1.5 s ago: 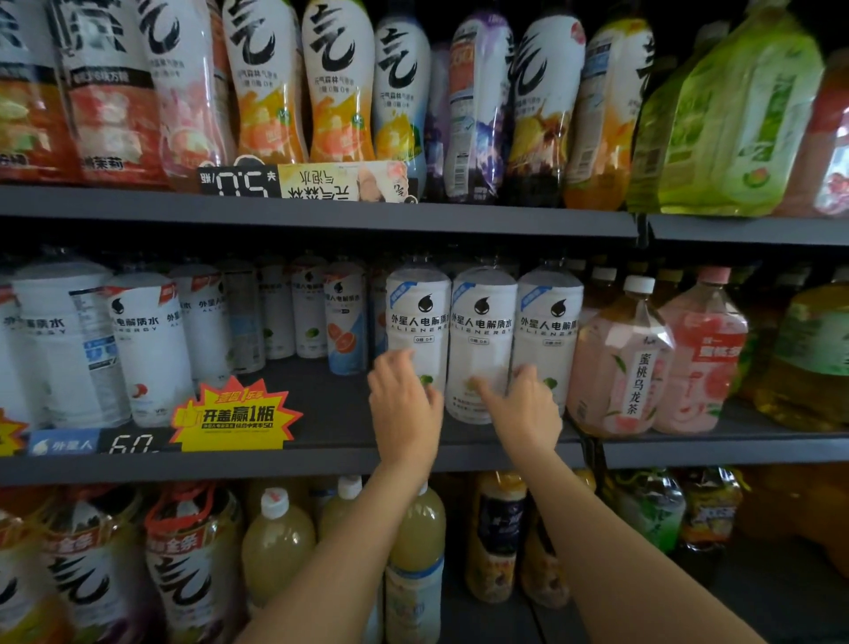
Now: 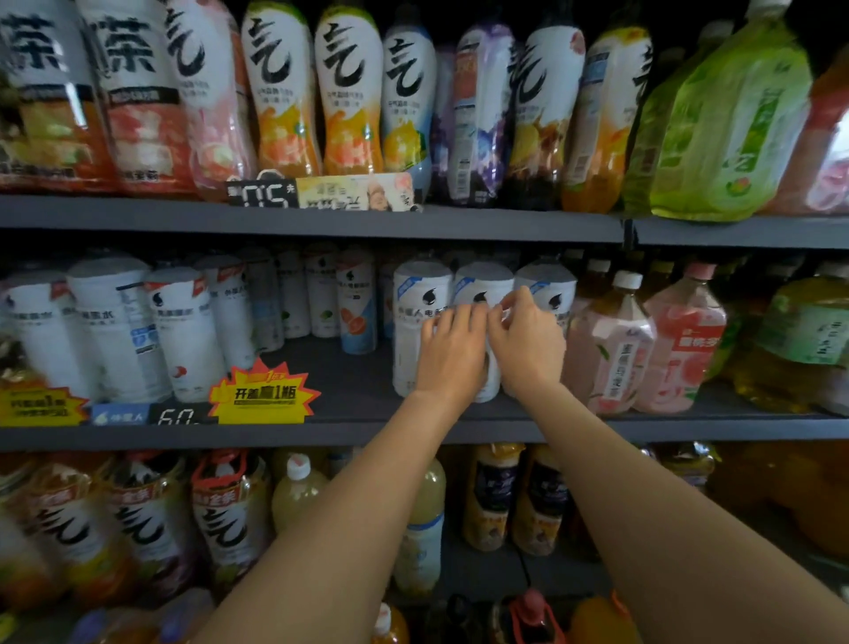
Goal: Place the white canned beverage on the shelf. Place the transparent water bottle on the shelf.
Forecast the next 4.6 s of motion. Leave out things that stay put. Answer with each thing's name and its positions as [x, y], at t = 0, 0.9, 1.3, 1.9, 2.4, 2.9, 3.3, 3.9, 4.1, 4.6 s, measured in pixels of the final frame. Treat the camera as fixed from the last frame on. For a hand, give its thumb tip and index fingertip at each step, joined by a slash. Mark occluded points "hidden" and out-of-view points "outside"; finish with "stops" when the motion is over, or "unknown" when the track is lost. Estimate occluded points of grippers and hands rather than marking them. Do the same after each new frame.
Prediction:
left hand: [474, 354]/[477, 315] outside outside outside outside outside outside outside outside outside
right hand: [498, 297]/[507, 300] outside outside outside outside outside outside outside outside outside

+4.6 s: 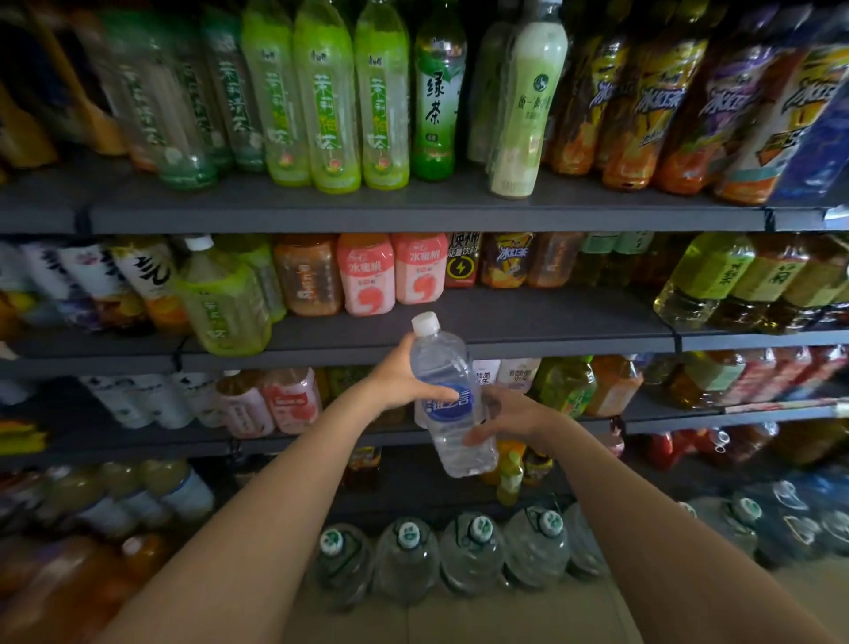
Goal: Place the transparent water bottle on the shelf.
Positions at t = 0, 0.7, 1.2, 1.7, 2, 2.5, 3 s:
transparent water bottle with blue label: [450, 400] [358, 499] [314, 565] [440, 510] [543, 494] [748, 458] [699, 393]
left hand: [456, 395]/[432, 336] [385, 496]/[358, 419] [343, 556]/[329, 479] [457, 516]/[441, 427] [560, 504]/[542, 415] [757, 468]/[725, 403] [662, 396]/[655, 376]
right hand: [457, 451]/[463, 414] [379, 459]/[383, 432] [314, 493]/[336, 477] [431, 453]/[461, 446] [540, 439]/[559, 432] [733, 409]/[764, 418] [694, 371]/[702, 367]

